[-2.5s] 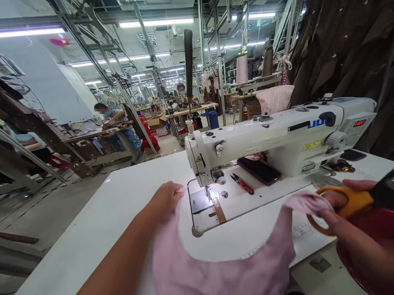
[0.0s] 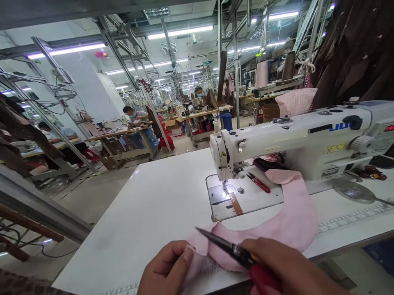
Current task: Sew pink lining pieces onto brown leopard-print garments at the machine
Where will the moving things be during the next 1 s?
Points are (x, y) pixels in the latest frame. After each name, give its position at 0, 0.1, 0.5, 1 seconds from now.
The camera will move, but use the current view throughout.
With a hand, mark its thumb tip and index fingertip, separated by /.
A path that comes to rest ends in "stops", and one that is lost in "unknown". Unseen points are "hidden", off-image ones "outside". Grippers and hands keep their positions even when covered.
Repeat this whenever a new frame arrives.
scissors with red and yellow handles: (243, 256) (272, 223) (349, 195) (312, 177)
right hand: (254, 283)/(241, 258) (282, 243)/(268, 214) (361, 208)/(342, 187) (314, 185)/(307, 175)

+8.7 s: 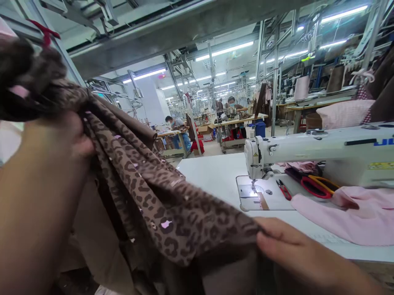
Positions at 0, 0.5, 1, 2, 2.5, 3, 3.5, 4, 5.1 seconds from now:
brown leopard-print garment: (163, 209) (193, 218) (197, 213) (195, 216) (170, 192) (184, 191) (225, 208) (227, 204) (225, 186)
right hand: (248, 234)/(233, 249) (236, 210)/(234, 195) (243, 206)/(229, 201) (231, 253)/(232, 237) (178, 240)/(183, 221) (231, 211)/(229, 209) (271, 205)/(265, 202) (315, 235)/(294, 223) (258, 199)/(255, 195)

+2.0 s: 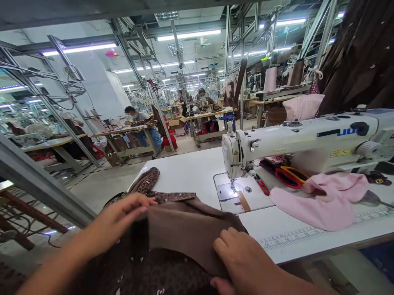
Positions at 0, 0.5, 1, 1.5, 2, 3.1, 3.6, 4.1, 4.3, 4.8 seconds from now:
pink lining piece: (323, 205) (323, 205) (323, 205) (323, 205) (323, 205) (323, 205) (323, 205) (323, 205) (323, 205) (331, 190)
brown leopard-print garment: (166, 250) (111, 240) (140, 229) (206, 225) (208, 219) (203, 196) (204, 194) (205, 194) (205, 194) (212, 196)
left hand: (152, 205)/(149, 213) (101, 112)/(94, 114) (131, 127)/(127, 122) (207, 204)/(214, 199) (233, 208)/(237, 199) (238, 199)/(238, 191) (240, 201)/(238, 191) (240, 205)/(237, 193) stops
right hand: (218, 284)/(218, 261) outside/(146, 267) (217, 249)/(212, 237) (262, 217)/(251, 210) (304, 239)/(282, 229) (241, 204)/(237, 198) (242, 205)/(238, 198) (242, 205)/(238, 197) (241, 203)/(237, 195) (267, 186)/(263, 188)

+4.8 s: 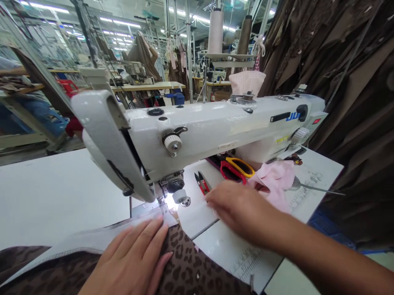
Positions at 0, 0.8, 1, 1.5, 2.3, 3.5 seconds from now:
pink lining piece: (271, 187) (231, 273) (223, 277) (207, 270) (204, 271) (183, 261)
brown leopard-print garment: (98, 270) outside outside outside outside (56, 264)
left hand: (170, 257)/(172, 227) (153, 236)/(163, 228) (146, 222)/(152, 220) (157, 225)/(149, 234) (147, 225)/(142, 239) (154, 232)/(168, 235)
right hand: (211, 205)/(206, 207) (194, 271)/(162, 264) outside/(162, 261) (181, 245)/(164, 229) (182, 239)/(173, 242) (180, 245)/(177, 244)

